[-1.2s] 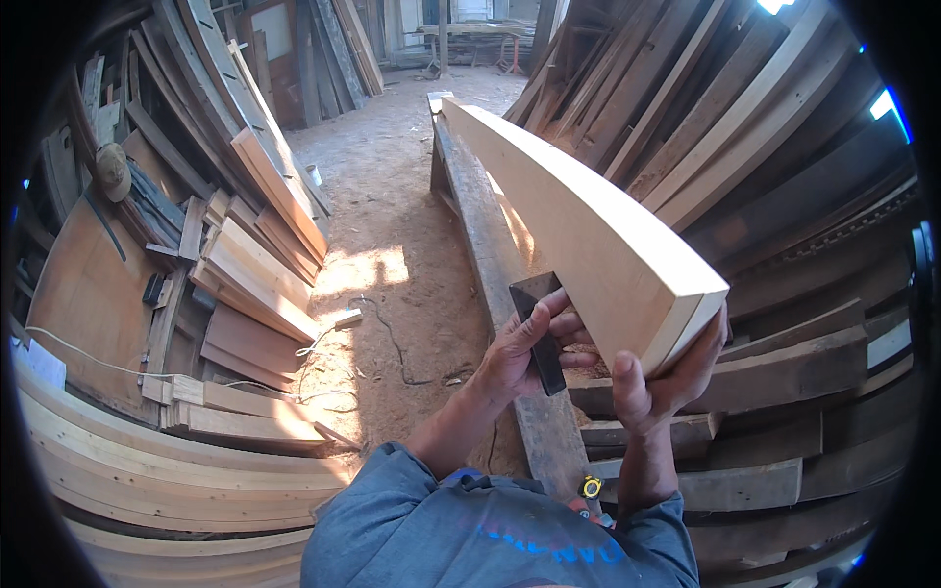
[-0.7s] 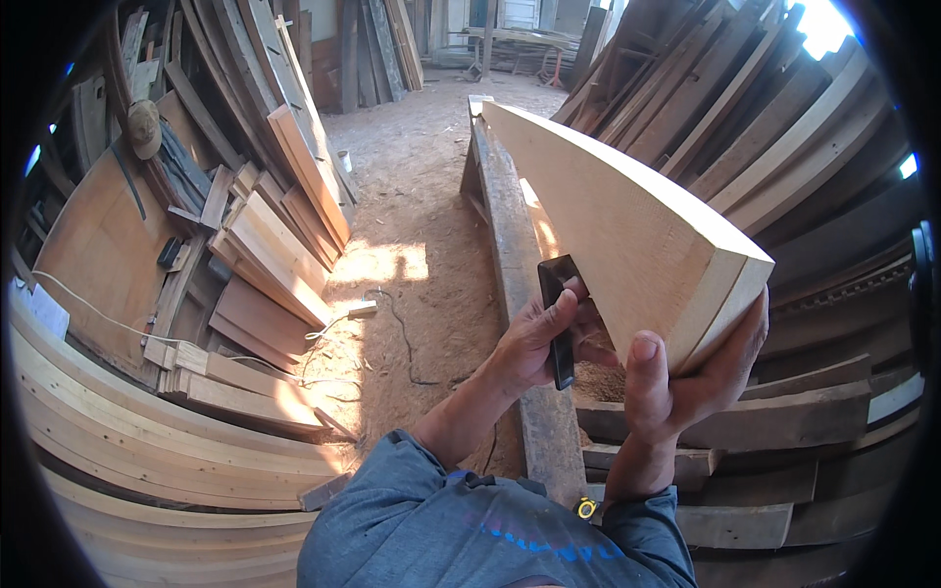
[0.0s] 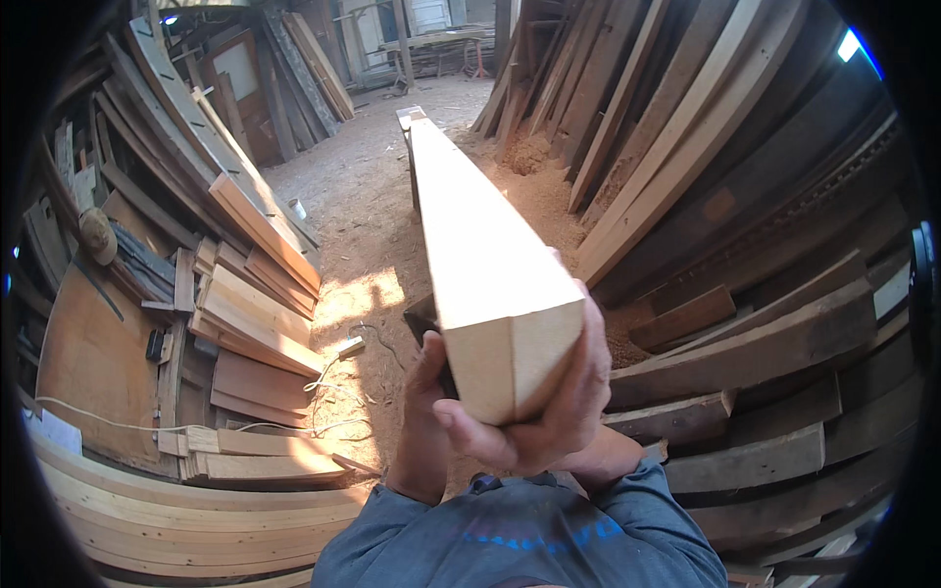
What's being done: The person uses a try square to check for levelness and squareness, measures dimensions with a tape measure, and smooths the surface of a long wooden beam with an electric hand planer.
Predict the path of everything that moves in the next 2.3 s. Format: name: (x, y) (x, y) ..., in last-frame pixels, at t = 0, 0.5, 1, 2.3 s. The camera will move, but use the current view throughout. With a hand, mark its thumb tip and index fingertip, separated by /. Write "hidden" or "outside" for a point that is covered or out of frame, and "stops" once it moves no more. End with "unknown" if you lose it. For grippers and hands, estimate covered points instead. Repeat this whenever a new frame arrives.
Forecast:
long pale wooden beam: (482, 257) (444, 259) (465, 261) (491, 277)
metal try square with black handle: (423, 320) (407, 318) (392, 315) (463, 204)
left hand: (437, 328)/(468, 309) (477, 370)/(483, 346) (499, 376)/(494, 355) (430, 238)/(437, 235)
right hand: (450, 410)/(591, 275) (415, 404)/(554, 269) (430, 399)/(575, 269) (468, 424)/(590, 312)

